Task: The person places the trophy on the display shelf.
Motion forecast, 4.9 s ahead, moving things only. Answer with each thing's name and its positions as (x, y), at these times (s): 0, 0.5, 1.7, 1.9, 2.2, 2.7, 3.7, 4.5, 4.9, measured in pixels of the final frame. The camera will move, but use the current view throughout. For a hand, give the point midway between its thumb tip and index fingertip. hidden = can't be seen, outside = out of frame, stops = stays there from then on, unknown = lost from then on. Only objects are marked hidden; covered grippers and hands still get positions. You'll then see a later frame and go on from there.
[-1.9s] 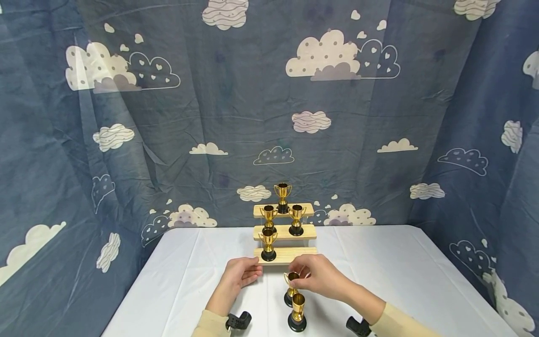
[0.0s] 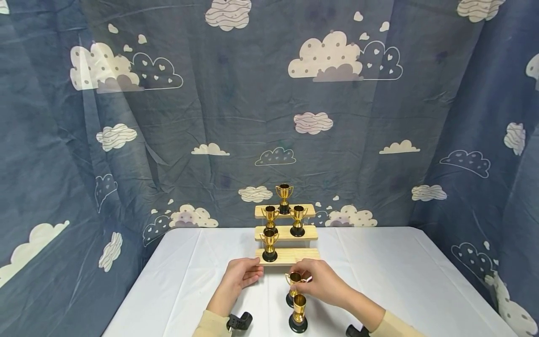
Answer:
small gold trophy with black base: (294, 289) (294, 289) (296, 282) (295, 280) (295, 275) (294, 269) (292, 253) (290, 246) (290, 245)
right hand: (297, 280) (297, 279) (299, 268) (300, 266) (299, 262) (298, 256) (297, 240) (295, 231) (293, 232)

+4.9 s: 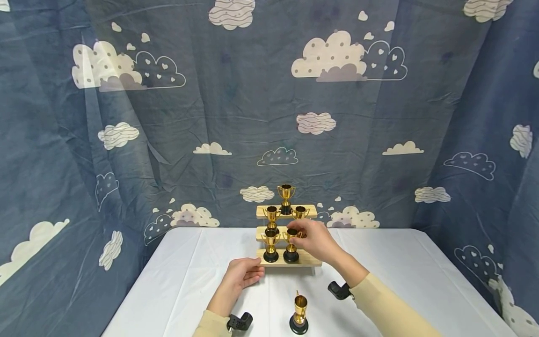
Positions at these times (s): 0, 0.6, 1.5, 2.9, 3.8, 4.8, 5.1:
right hand: (295, 233) (294, 234) (294, 235) (300, 231) (312, 233) (316, 258) (314, 268)

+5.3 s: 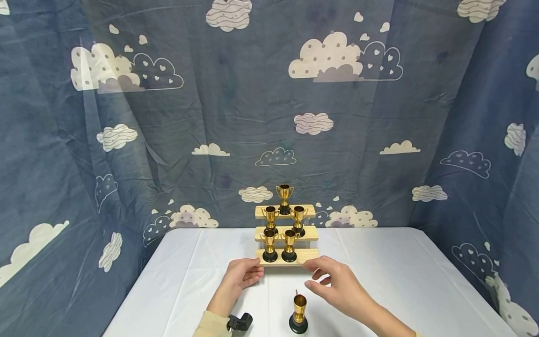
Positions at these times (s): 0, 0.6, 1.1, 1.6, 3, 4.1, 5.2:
small gold trophy with black base: (299, 315) (299, 315) (298, 314) (298, 314) (300, 311) (300, 308) (304, 296)
right hand: (311, 273) (303, 288) (299, 297) (299, 299) (300, 298) (300, 294) (308, 280)

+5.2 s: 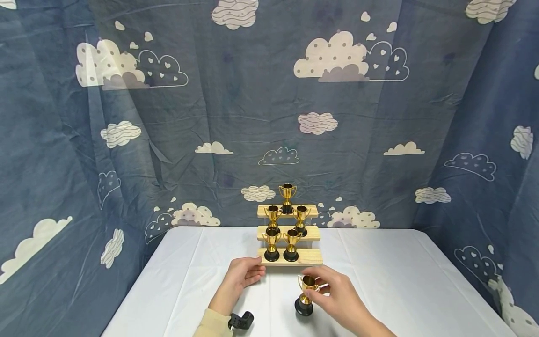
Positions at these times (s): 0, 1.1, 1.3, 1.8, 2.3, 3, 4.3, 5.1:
small gold trophy with black base: (307, 296) (311, 277) (311, 275) (313, 269) (315, 262) (316, 255) (316, 246) (314, 246)
right hand: (310, 281) (317, 263) (317, 261) (319, 255) (321, 248) (323, 240) (322, 232) (320, 232)

